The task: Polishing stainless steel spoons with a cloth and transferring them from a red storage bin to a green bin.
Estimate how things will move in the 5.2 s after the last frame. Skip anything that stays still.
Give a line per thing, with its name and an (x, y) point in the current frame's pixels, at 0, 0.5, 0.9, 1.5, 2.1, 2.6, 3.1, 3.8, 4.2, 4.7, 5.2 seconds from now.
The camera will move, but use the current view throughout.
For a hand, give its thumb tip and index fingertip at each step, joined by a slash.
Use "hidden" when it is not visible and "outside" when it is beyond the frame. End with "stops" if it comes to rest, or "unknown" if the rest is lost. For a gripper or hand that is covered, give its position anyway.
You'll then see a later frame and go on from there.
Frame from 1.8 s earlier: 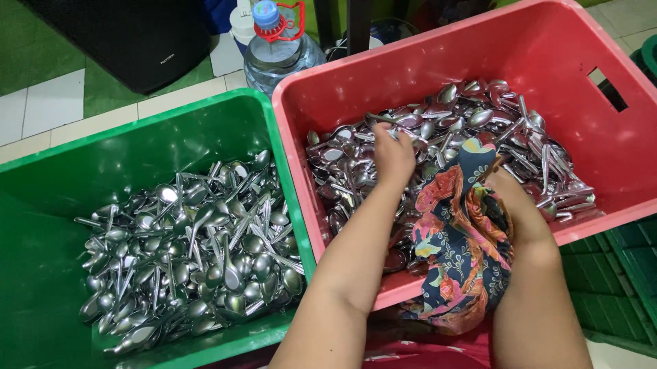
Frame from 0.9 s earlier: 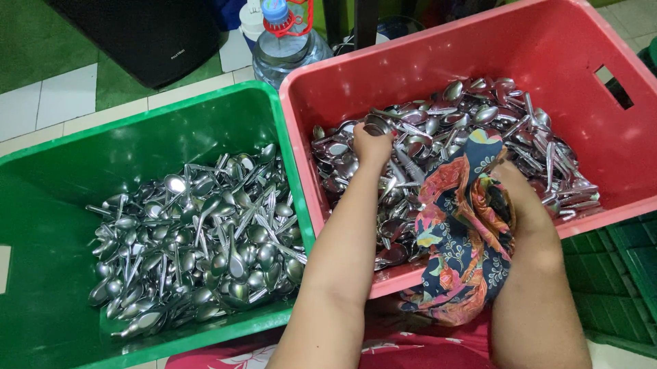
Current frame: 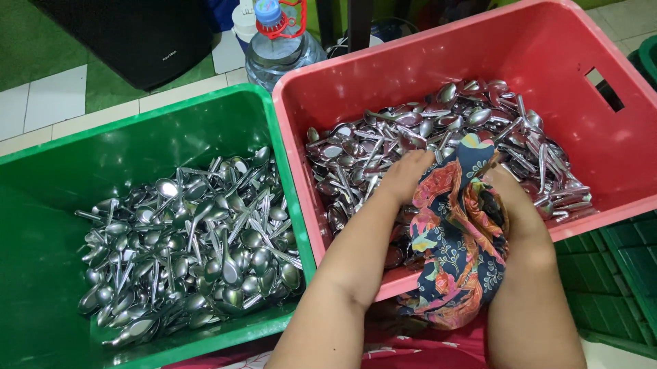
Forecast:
bunch of steel spoons: (396, 153) (404, 161) (391, 163) (382, 156) (373, 150) (395, 167) (349, 142) (319, 171) (341, 163) hidden hidden
left hand: (432, 180)/(429, 161) (412, 215)/(421, 192) (399, 197)/(396, 168) (392, 186)/(378, 162) (381, 173)/(373, 160) (382, 144)/(382, 138) (340, 127)/(341, 123) (330, 171)/(324, 169) (341, 171)/(333, 160) (346, 171)/(333, 161) (333, 184)/(334, 187)
right hand: (479, 165)/(462, 154) (475, 164)/(462, 158) (474, 166)/(461, 159) (474, 164)/(461, 163) (471, 165)/(456, 155) (478, 165)/(469, 155) (477, 160)/(462, 153) (469, 150)/(458, 151) (463, 156)/(454, 154) (462, 154)/(449, 155) (464, 149)/(450, 156)

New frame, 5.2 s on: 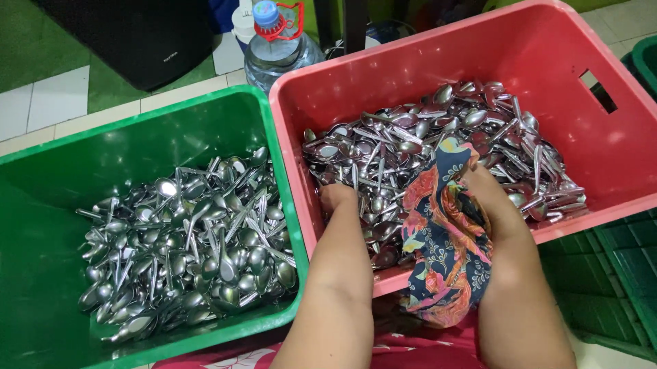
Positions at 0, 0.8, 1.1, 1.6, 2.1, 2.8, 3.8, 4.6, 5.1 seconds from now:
floral cloth: (447, 234) (451, 237) (452, 238) (453, 236) (476, 232) (469, 234) stops
bunch of steel spoons: hidden (333, 174) (340, 171) (378, 154) (362, 146) (420, 149) (358, 144) (363, 147) (368, 145)
left hand: (328, 189)/(329, 192) (339, 182)/(328, 174) (343, 182)/(328, 170) (370, 151)/(366, 140) (362, 156)/(355, 150) (416, 158)/(416, 151) (358, 146)/(351, 144) (360, 147)/(348, 147) (364, 145)/(354, 136)
right hand: (455, 157)/(442, 164) (461, 165)/(451, 164) (460, 160)/(450, 161) (465, 161)/(453, 161) (498, 161)/(486, 168) (483, 157)/(472, 159) (476, 161)/(466, 166) stops

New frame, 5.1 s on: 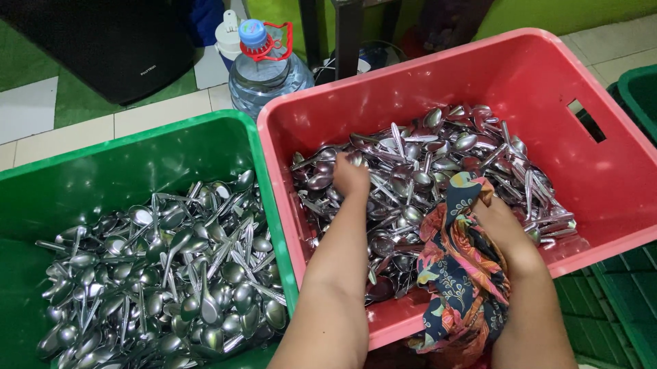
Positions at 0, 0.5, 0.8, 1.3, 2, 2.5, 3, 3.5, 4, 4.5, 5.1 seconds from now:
bunch of steel spoons: (362, 166) (359, 135) (369, 144) (338, 133) (422, 192) (409, 185) (378, 162) (341, 134) (380, 183) (359, 172) (334, 160)
left hand: (358, 166)/(348, 156) (362, 133)/(353, 123) (343, 134)/(338, 126) (330, 113)/(329, 105) (422, 217)/(424, 209) (411, 213)/(415, 206) (403, 192)/(413, 188) (363, 126)/(351, 122) (376, 193)/(380, 190) (375, 228)/(386, 215) (333, 164)/(325, 161)

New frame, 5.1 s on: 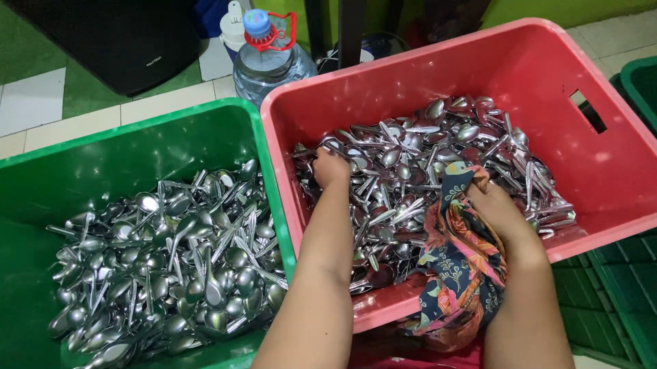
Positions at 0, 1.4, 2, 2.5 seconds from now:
bunch of steel spoons: (337, 152) (333, 146) (359, 153) (359, 139)
left hand: (336, 156)/(327, 152) (337, 151)/(327, 151) (362, 160)/(355, 151) (360, 144)/(352, 128)

